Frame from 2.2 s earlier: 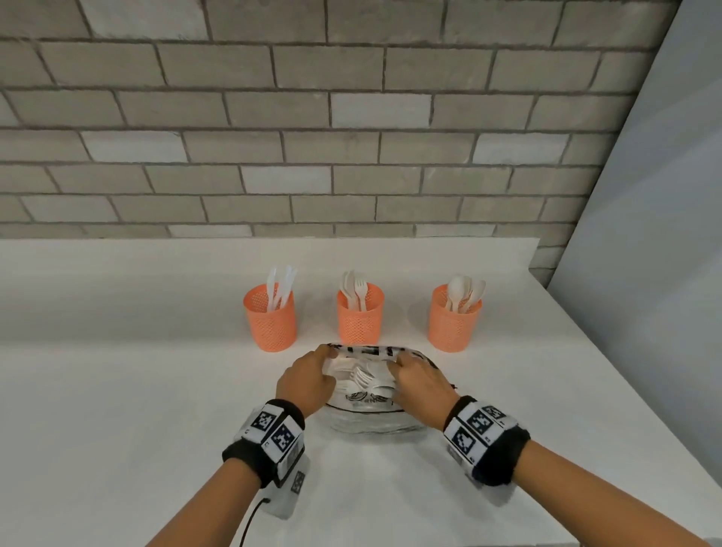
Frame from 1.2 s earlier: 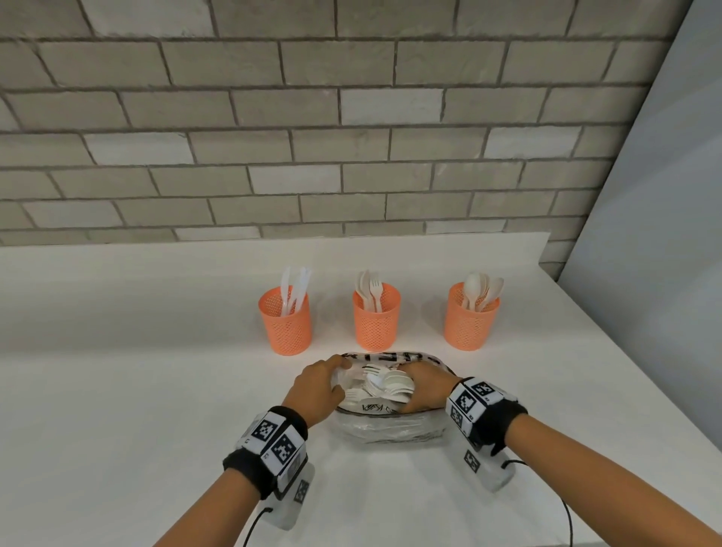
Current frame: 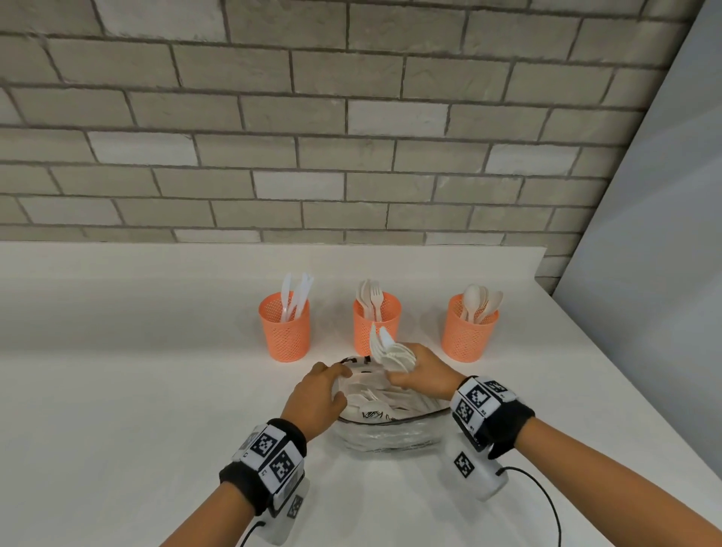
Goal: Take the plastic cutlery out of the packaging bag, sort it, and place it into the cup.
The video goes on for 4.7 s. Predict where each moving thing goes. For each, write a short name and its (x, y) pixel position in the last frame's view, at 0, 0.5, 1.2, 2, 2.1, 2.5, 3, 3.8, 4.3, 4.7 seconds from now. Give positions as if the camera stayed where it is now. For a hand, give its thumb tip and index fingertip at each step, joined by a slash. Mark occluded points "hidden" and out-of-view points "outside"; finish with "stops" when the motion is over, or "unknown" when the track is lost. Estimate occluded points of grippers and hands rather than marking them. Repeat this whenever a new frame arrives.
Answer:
bunch of white plastic cutlery: (395, 354) (426, 279) (392, 308) (375, 327) (375, 325) (380, 332) (391, 334) (379, 341) (379, 357) (392, 350)
white plastic knife: hidden (451, 233) (393, 258) (353, 290) (353, 285) (290, 236) (284, 296) hidden hidden hidden
small stack of white plastic forks: hidden hidden hidden hidden hidden hidden hidden (360, 311) (360, 343) (370, 337)
left hand: (341, 389)/(351, 368) (369, 333)/(396, 352) (383, 360)/(399, 367) (353, 276)/(347, 280) (344, 259)/(340, 264) (267, 198)/(264, 200) (275, 281)/(273, 277) (365, 316)/(364, 320) (359, 323)/(363, 327) (376, 309)/(372, 315)
right hand: (385, 378)/(379, 367) (404, 263)/(409, 271) (367, 313)/(370, 311) (353, 342)/(354, 343) (354, 339)/(356, 342) (358, 334)/(367, 345) (382, 322)/(371, 338) (363, 328)/(353, 337) (365, 343)/(348, 345) (373, 336)/(361, 337)

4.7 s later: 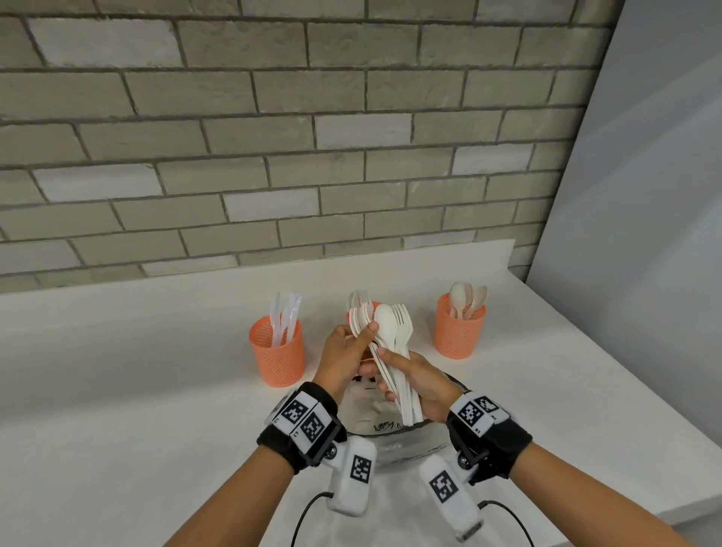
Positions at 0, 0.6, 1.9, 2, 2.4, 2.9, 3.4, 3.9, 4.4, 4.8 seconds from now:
bunch of white plastic cutlery: (396, 359) (417, 335) (435, 322) (432, 315) (395, 311) (407, 332) (399, 320) (417, 331) (424, 326) (427, 326)
small stack of white plastic forks: (373, 350) (395, 333) (374, 308) (383, 310) (370, 302) hidden hidden hidden hidden hidden
white plastic fork: hidden hidden hidden hidden hidden hidden hidden (399, 304) (401, 311) (408, 321)
left hand: (375, 320)/(371, 327) (388, 308)/(399, 312) (377, 274)/(374, 274) (385, 272)/(383, 276) (415, 295)/(414, 306) (405, 313)/(408, 318) (395, 308)/(378, 300) (396, 300)/(394, 301) (392, 287)/(390, 299) (390, 304)/(397, 306)
right hand: (375, 347)/(363, 351) (395, 328)/(383, 335) (422, 310)/(420, 322) (419, 308)/(417, 315) (423, 353)/(413, 311) (390, 335)/(387, 341) (386, 331)/(393, 330) (404, 329)/(396, 338) (404, 320)/(397, 323) (408, 321)/(396, 315)

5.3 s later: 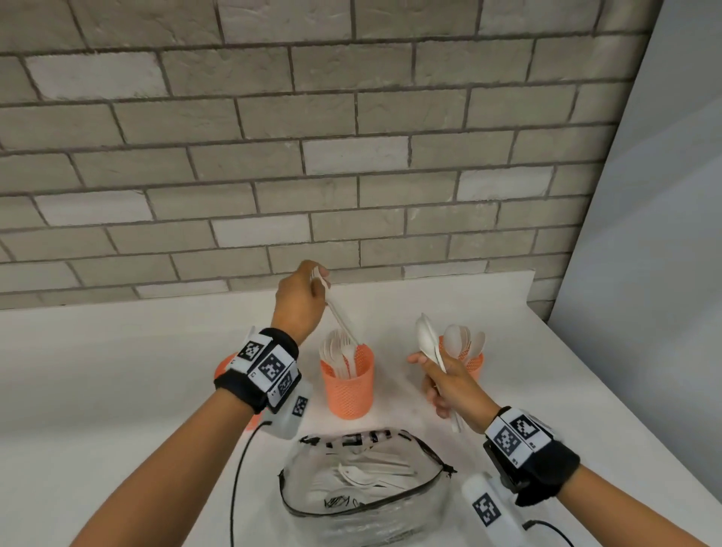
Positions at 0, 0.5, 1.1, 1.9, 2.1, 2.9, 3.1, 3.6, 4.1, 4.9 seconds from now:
bunch of white plastic cutlery: (435, 361) (431, 365) (445, 350) (452, 344) stops
white plastic fork: (336, 310) (353, 357) (354, 360) hidden hidden hidden hidden hidden hidden hidden
left hand: (312, 280)/(325, 274) (349, 325)/(355, 317) (360, 335)/(346, 309) unknown
right hand: (419, 352)/(405, 359) (427, 349)/(406, 363) (426, 346)/(435, 354) unknown

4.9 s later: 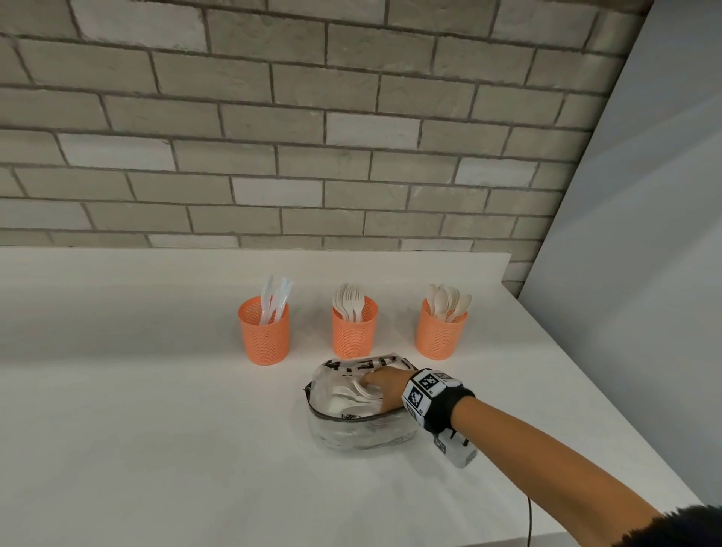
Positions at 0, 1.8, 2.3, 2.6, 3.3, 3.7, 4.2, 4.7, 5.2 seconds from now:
bunch of white plastic cutlery: hidden hidden (352, 404) (357, 389) (416, 292) (411, 294) (396, 296) (391, 305) (369, 317)

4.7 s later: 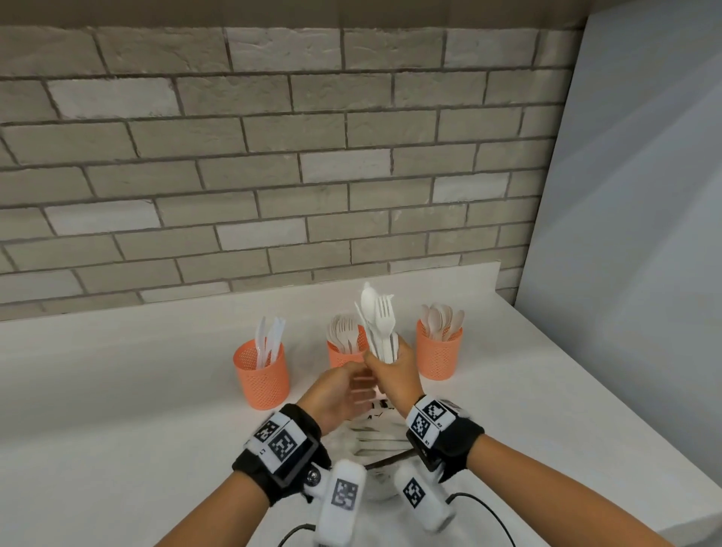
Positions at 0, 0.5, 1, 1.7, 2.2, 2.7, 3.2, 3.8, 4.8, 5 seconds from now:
bunch of white plastic cutlery: (381, 333) (361, 348) (365, 353) (365, 347) (370, 346) (367, 344) (352, 337) (351, 371) (369, 358) (368, 356)
white plastic knife: hidden (338, 341) (358, 361) (355, 363) (252, 294) (260, 342) hidden hidden hidden hidden
left hand: (366, 359)/(380, 372) (330, 305)/(330, 316) (319, 304)/(321, 309) (335, 328)/(331, 324) (234, 259)/(235, 263) (252, 340)/(248, 332) (336, 324)/(325, 329) (356, 348)/(361, 344) (361, 342)/(368, 345) (355, 342)/(367, 339)
right hand: (363, 353)/(368, 343) (346, 364)/(353, 353) (360, 345)/(357, 363) (358, 342)/(351, 360) (352, 348)/(359, 355) (355, 357)/(359, 359) (347, 353)/(352, 329) (336, 389)/(346, 369) (350, 359)/(350, 366) (359, 343)/(350, 357)

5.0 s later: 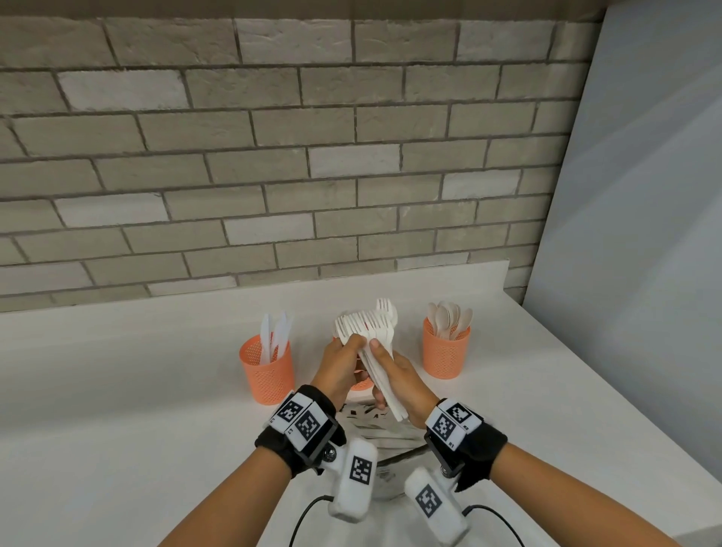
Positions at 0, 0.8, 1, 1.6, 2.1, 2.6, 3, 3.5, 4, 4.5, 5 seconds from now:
bunch of white plastic cutlery: (376, 354) (387, 339) (386, 339) (404, 339) (416, 314) (417, 309) (416, 315) (411, 317) (392, 327) (380, 323) (381, 322)
small stack of white plastic forks: (363, 352) (368, 357) (367, 359) (332, 369) (342, 303) (363, 336) hidden hidden hidden hidden hidden
white plastic fork: hidden hidden hidden (396, 334) (408, 312) (410, 311) (409, 318) (409, 333) (357, 347) (349, 325) (343, 327)
left hand: (363, 339)/(374, 337) (375, 329)/(382, 330) (371, 332)/(380, 334) (340, 341)/(341, 341) (348, 273)/(345, 287) (366, 320)/(360, 320) (369, 310)/(351, 293) (399, 307)/(396, 314) (352, 314)/(354, 314) (379, 323)/(382, 324) (366, 319)/(376, 330)
right hand: (367, 340)/(357, 354) (372, 339)/(364, 336) (371, 340)/(361, 338) (393, 339)/(387, 348) (399, 317)/(401, 323) (401, 314)/(403, 319) (403, 323)/(401, 328) (407, 309)/(391, 326) (389, 320)/(376, 338) (372, 334)/(374, 342) (379, 337)/(375, 346)

